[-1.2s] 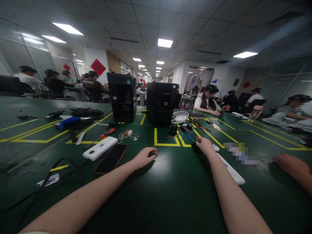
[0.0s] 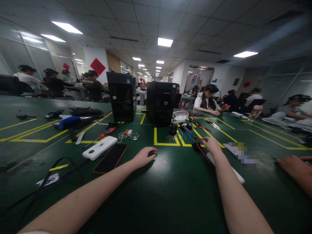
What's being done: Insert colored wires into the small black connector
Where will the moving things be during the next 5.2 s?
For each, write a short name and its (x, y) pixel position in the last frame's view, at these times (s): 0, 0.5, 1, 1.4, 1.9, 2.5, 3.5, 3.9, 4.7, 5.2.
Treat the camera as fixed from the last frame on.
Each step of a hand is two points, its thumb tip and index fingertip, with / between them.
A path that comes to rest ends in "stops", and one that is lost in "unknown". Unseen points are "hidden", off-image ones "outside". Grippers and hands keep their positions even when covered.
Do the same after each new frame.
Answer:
small black connector with colored wires: (196, 147) (196, 147) (196, 146) (195, 146) (194, 146) (193, 147) (159, 157) (156, 158) (156, 161) (155, 161)
left hand: (156, 155)/(158, 151) (156, 155)/(158, 152) (156, 155)/(159, 152) (156, 155)/(158, 152) (155, 155)/(157, 152) (155, 155)/(158, 152) (154, 149)/(156, 150) (153, 148)/(156, 152) (155, 151)/(156, 155) (154, 151)/(155, 155)
right hand: (203, 141)/(202, 141) (200, 142)/(199, 141) (200, 141)/(199, 141) (200, 140)/(199, 140) (198, 141)/(197, 142) (198, 143)/(196, 142) (162, 151)/(161, 152) (158, 150)/(157, 151) (161, 156)/(159, 157) (160, 157)/(157, 159)

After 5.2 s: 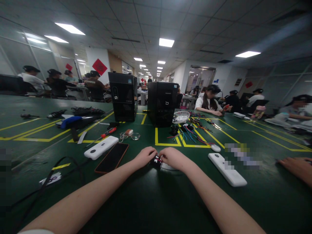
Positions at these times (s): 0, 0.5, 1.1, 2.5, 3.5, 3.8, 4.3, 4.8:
small black connector with colored wires: (156, 162) (157, 159) hidden (156, 154) (157, 153) (154, 151) (157, 152) (157, 155)
left hand: (156, 152)/(157, 156) (158, 152)/(159, 156) (158, 151)/(159, 154) (156, 149)/(158, 148) (157, 155)/(159, 148) (155, 153)/(157, 146) (157, 156)/(159, 147) (159, 158)/(160, 152)
right hand: (162, 158)/(159, 159) (160, 162)/(158, 162) (159, 158)/(156, 155) (159, 153)/(157, 152) (161, 149)/(160, 149) (157, 154)/(155, 154) (161, 150)/(159, 148) (162, 152)/(161, 152)

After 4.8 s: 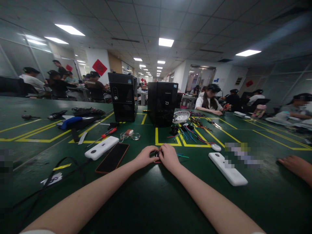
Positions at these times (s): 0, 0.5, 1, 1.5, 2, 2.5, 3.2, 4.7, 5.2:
small black connector with colored wires: (156, 155) (158, 155) (155, 153) (157, 153) (157, 153) (153, 154) (155, 153) (195, 148) (194, 147)
left hand: (158, 158)/(160, 152) (158, 158)/(159, 151) (155, 152)/(156, 147) (157, 153)/(157, 149) (157, 153)/(157, 149) (153, 146)/(153, 142) (151, 144)/(153, 142) (152, 146)/(155, 143) (153, 147)/(156, 144)
right hand: (161, 152)/(160, 152) (162, 147)/(161, 148) (157, 153)/(157, 154) (162, 151)/(161, 151) (164, 147)/(163, 147) (154, 163)/(154, 159) (162, 161)/(160, 158) (199, 141)/(202, 142) (197, 143)/(194, 140)

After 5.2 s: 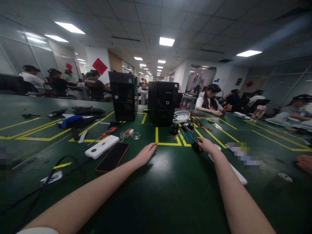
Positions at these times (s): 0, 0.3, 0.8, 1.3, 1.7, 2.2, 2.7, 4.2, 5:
right hand: (199, 143)/(196, 140) (199, 142)/(197, 141) (198, 143)/(195, 141) (196, 143)/(193, 141) (196, 145)/(193, 144) (203, 143)/(201, 142) stops

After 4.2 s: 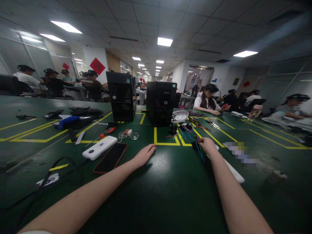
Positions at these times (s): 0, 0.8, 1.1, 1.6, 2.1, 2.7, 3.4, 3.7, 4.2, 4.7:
small black connector with colored wires: (196, 146) (194, 147) (188, 145) (154, 152) stops
right hand: (201, 143)/(198, 142) (196, 145)/(196, 144) (187, 143)/(189, 144) (160, 154)/(154, 151) (155, 154)/(153, 155) (157, 154)/(156, 154) (161, 151)/(158, 152) (161, 147)/(159, 148) (158, 152)/(156, 151) (158, 152)/(157, 152)

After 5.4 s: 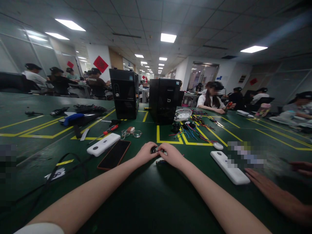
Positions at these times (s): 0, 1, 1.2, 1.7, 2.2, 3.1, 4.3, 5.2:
small black connector with colored wires: (156, 150) (156, 150) (156, 150) (159, 155) (177, 148) (202, 147) stops
left hand: (159, 153)/(159, 148) (158, 152)/(158, 147) (158, 153)/(158, 147) (162, 160)/(163, 152) (161, 155)/(161, 145) stops
right hand: (160, 153)/(159, 153) (165, 159)/(164, 157) (164, 157)/(162, 155) (162, 157)/(163, 149) (179, 148)/(182, 146) (205, 137)/(207, 141) (203, 146)/(200, 145) (207, 143)/(206, 142)

